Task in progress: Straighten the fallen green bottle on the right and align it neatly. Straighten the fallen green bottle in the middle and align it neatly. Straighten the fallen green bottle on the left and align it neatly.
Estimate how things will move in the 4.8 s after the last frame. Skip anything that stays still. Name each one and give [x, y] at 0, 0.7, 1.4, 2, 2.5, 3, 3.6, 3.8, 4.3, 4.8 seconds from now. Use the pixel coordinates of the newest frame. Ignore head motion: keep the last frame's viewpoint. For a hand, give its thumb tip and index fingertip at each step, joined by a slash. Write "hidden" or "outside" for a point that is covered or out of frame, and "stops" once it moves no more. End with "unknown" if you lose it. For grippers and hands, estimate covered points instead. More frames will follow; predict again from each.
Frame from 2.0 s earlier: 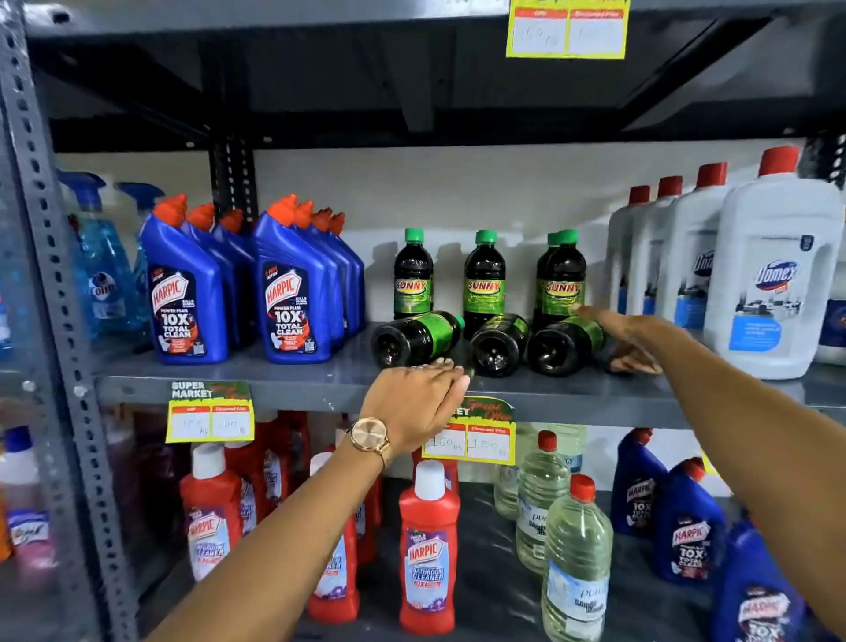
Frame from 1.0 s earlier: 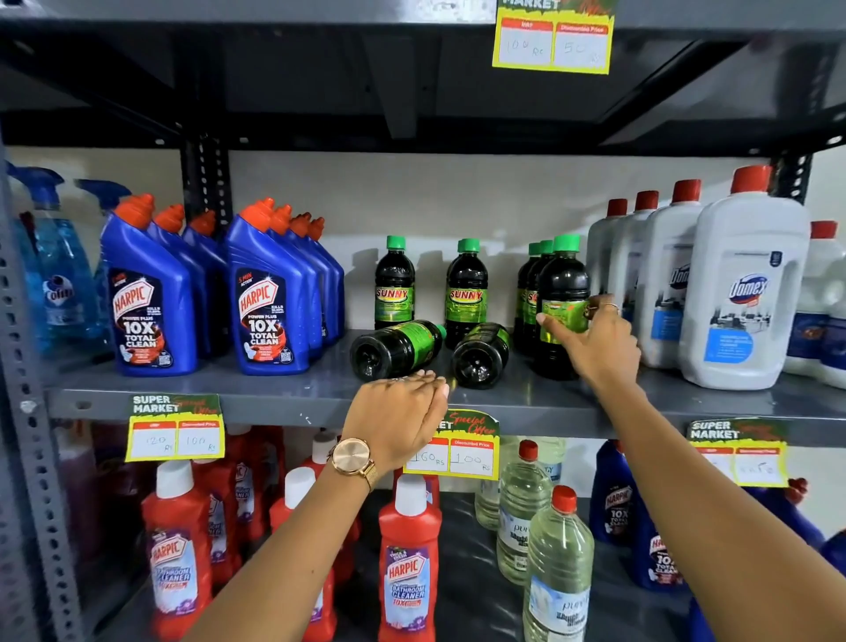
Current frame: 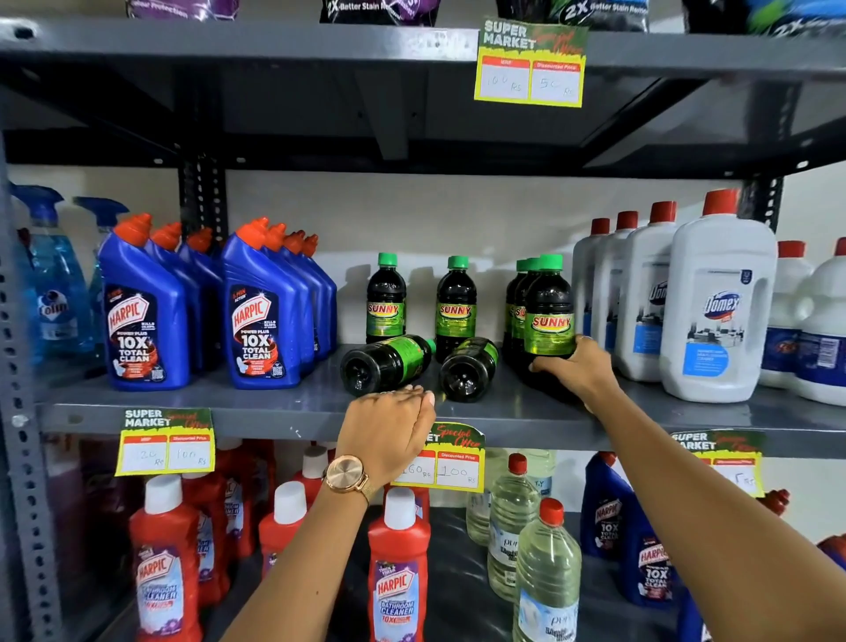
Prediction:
dark Sunny bottle with green cap: [469, 368] [469, 368] [468, 370] [471, 319] [477, 319] [473, 319] stops
dark Sunny bottle with green cap: [387, 364] [387, 364] [387, 364] [387, 364] [387, 364] [387, 364] [387, 364] [387, 364] [379, 365] [376, 318]
left hand: [429, 395]/[423, 410] [431, 397]/[433, 395] [340, 397]/[332, 408] [337, 396]/[331, 409] [335, 397]/[332, 412] [338, 396]/[333, 412] [337, 397]/[335, 410] [342, 394]/[333, 405] [341, 401]/[329, 403] [322, 393]/[327, 402]
right hand: [527, 366]/[545, 352] [529, 371]/[549, 357] [447, 343]/[470, 377] [442, 343]/[487, 343] [435, 355]/[474, 342] [448, 353]/[478, 340] [440, 352]/[497, 336] [442, 298]/[462, 327] [368, 328]/[398, 365] [358, 326]/[391, 345]

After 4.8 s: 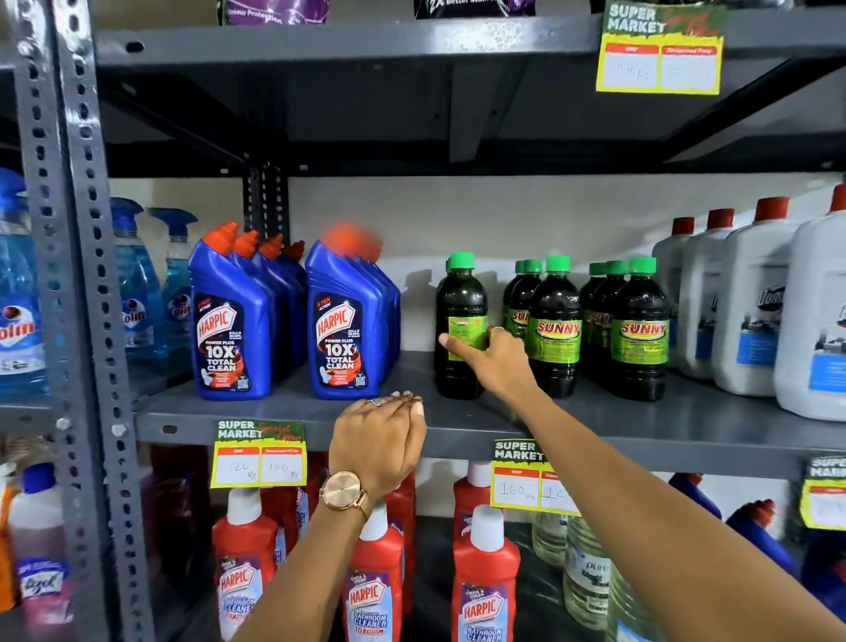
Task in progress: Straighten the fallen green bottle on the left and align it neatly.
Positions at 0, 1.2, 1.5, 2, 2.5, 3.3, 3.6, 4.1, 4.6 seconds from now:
left hand: [415, 406]/[413, 415] [417, 410]/[417, 419] [416, 409]/[416, 416] [469, 393]/[430, 369] [481, 384]/[443, 357] [477, 383]/[436, 358] [477, 385]/[437, 358] [477, 386]/[437, 361] [490, 384]/[479, 365]
right hand: [442, 335]/[476, 355] [433, 370]/[478, 350] [435, 378]/[478, 349] [547, 394]/[605, 371] [527, 379]/[568, 360] [530, 380]/[562, 357] [530, 380]/[562, 358] [530, 381]/[564, 357] [598, 380]/[620, 376]

